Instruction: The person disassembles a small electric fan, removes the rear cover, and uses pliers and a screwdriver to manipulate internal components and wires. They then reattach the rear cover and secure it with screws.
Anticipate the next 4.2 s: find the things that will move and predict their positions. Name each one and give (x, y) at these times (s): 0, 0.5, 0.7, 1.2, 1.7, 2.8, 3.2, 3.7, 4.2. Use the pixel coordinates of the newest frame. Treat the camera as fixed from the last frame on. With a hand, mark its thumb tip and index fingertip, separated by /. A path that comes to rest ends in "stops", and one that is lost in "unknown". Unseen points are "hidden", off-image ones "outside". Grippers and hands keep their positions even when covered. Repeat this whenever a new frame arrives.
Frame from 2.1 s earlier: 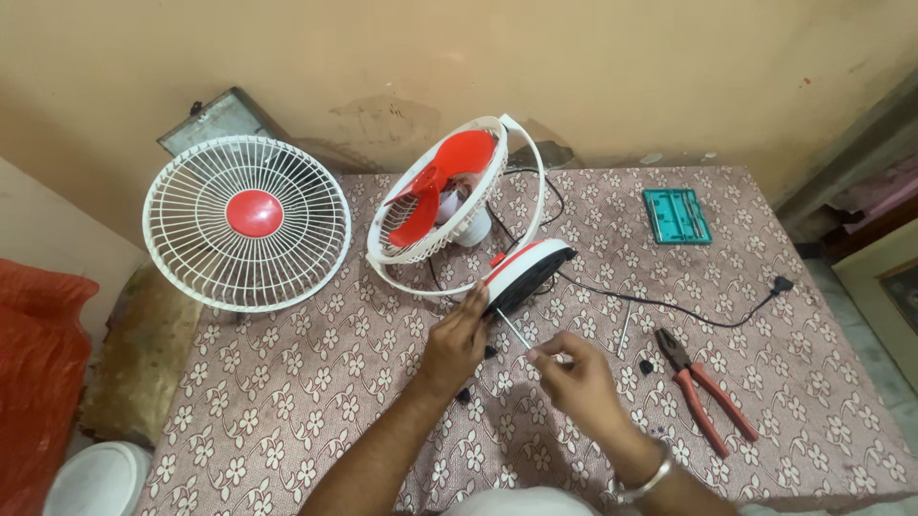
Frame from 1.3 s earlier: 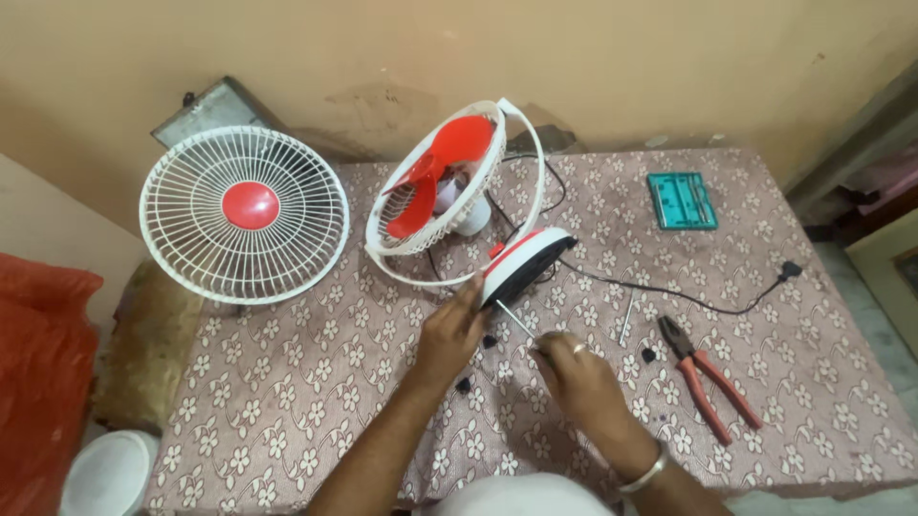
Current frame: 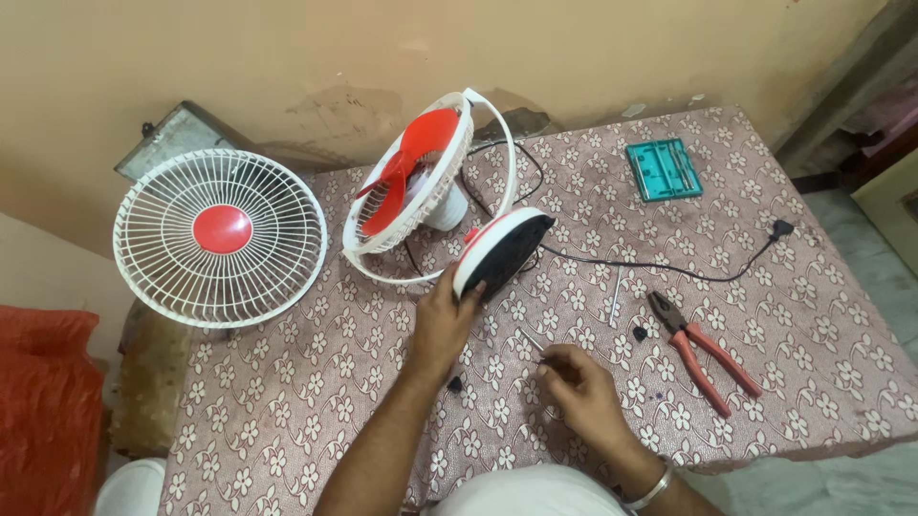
white and red fan with black base: (448, 204) (444, 209) (441, 204) (435, 200) (437, 202) (447, 206) (446, 210) (445, 211) (423, 216)
green-handled screwdriver: (544, 351) (560, 368) stops
small black rubber foot: (539, 340) (546, 315) (536, 276) (517, 253) (515, 252) (517, 252) (502, 288) (502, 288) (495, 297)
left hand: (478, 285)/(465, 263) (434, 255)/(431, 257) (413, 229)/(411, 227) (398, 213)/(398, 215) (401, 220)/(401, 219) (417, 230)/(420, 229) (415, 228)/(420, 244) (411, 245)/(412, 240) (387, 254)/(389, 248)
right hand: (541, 374)/(541, 360) (541, 328)/(543, 310) (534, 291)/(535, 275) (524, 259)/(519, 248) (518, 254)/(517, 244) (533, 249)/(527, 236) (571, 227)/(563, 218) (543, 303)/(539, 287) (501, 303)/(511, 300)

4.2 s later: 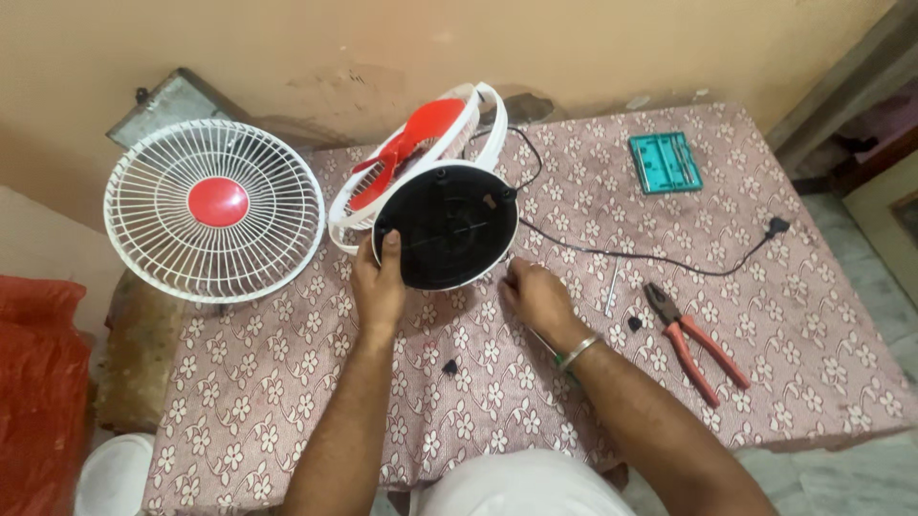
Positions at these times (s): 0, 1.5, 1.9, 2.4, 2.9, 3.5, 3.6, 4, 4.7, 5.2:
white and red fan with black base: (430, 196) (446, 177) (444, 179) (444, 178) (441, 177) (436, 183) (437, 182) stops
green-handled screwdriver: (555, 355) (555, 355) (555, 355) (555, 355) (555, 355) (555, 355) (555, 355) (555, 355) (555, 355) (577, 315)
small black rubber foot: (508, 280) (506, 241) (507, 240) (502, 238) (500, 230) (487, 236) (486, 236) (487, 232) (485, 230) (503, 227)
left hand: (393, 233)/(394, 228) (418, 221)/(414, 209) (416, 225)/(413, 216) (417, 226)/(415, 219) (428, 236)/(423, 229) (489, 244)/(465, 222) (490, 243)/(467, 220) (488, 239)/(466, 216) stops
right hand: (503, 288)/(513, 286) (519, 250)/(519, 232) (525, 242)/(520, 234) (521, 241)/(516, 231) (518, 235)/(519, 230) (511, 239)/(513, 236) (512, 237)/(515, 234) (513, 237)/(514, 231) (542, 291)/(546, 283) (576, 332)/(576, 310)

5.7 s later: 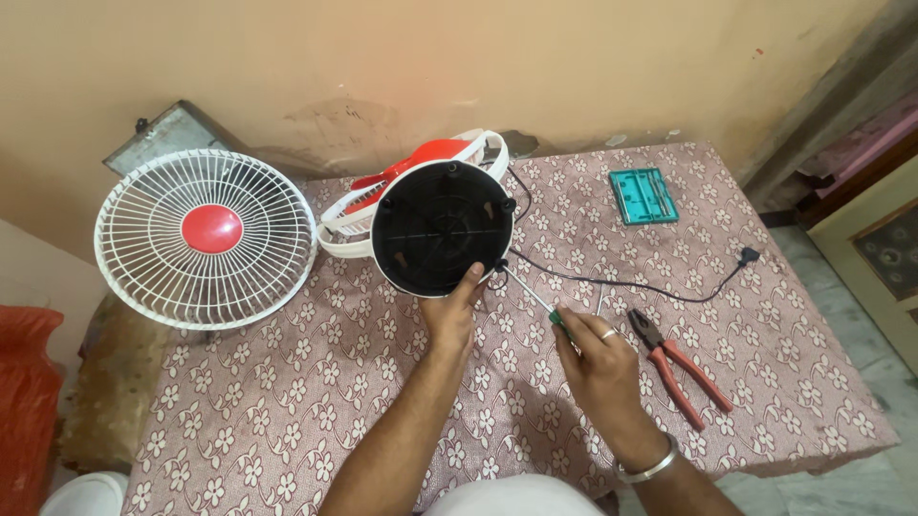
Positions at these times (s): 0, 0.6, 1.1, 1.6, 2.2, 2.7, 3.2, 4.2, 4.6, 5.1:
white and red fan with black base: (427, 212) (428, 213) (428, 213) (430, 213) (438, 216) (442, 214) (444, 213) (449, 212) stops
small black rubber foot: (501, 265) (500, 264) (502, 264) (503, 264) (509, 268) (512, 267) stops
left hand: (479, 267)/(446, 249) (478, 267)/(447, 248) (478, 267)/(449, 248) (480, 268)/(452, 248) (487, 267)/(461, 251) (492, 267)/(467, 252) (495, 264)/(467, 249) (502, 270)/(478, 254) stops
right hand: (555, 329)/(558, 309) (552, 328)/(555, 306) (551, 328)/(555, 307) (552, 330)/(555, 306) (580, 335)/(556, 295) (565, 318)/(566, 308) (561, 312)/(567, 303) (567, 317)/(571, 307) (566, 321)/(569, 315) (557, 315)/(549, 325)

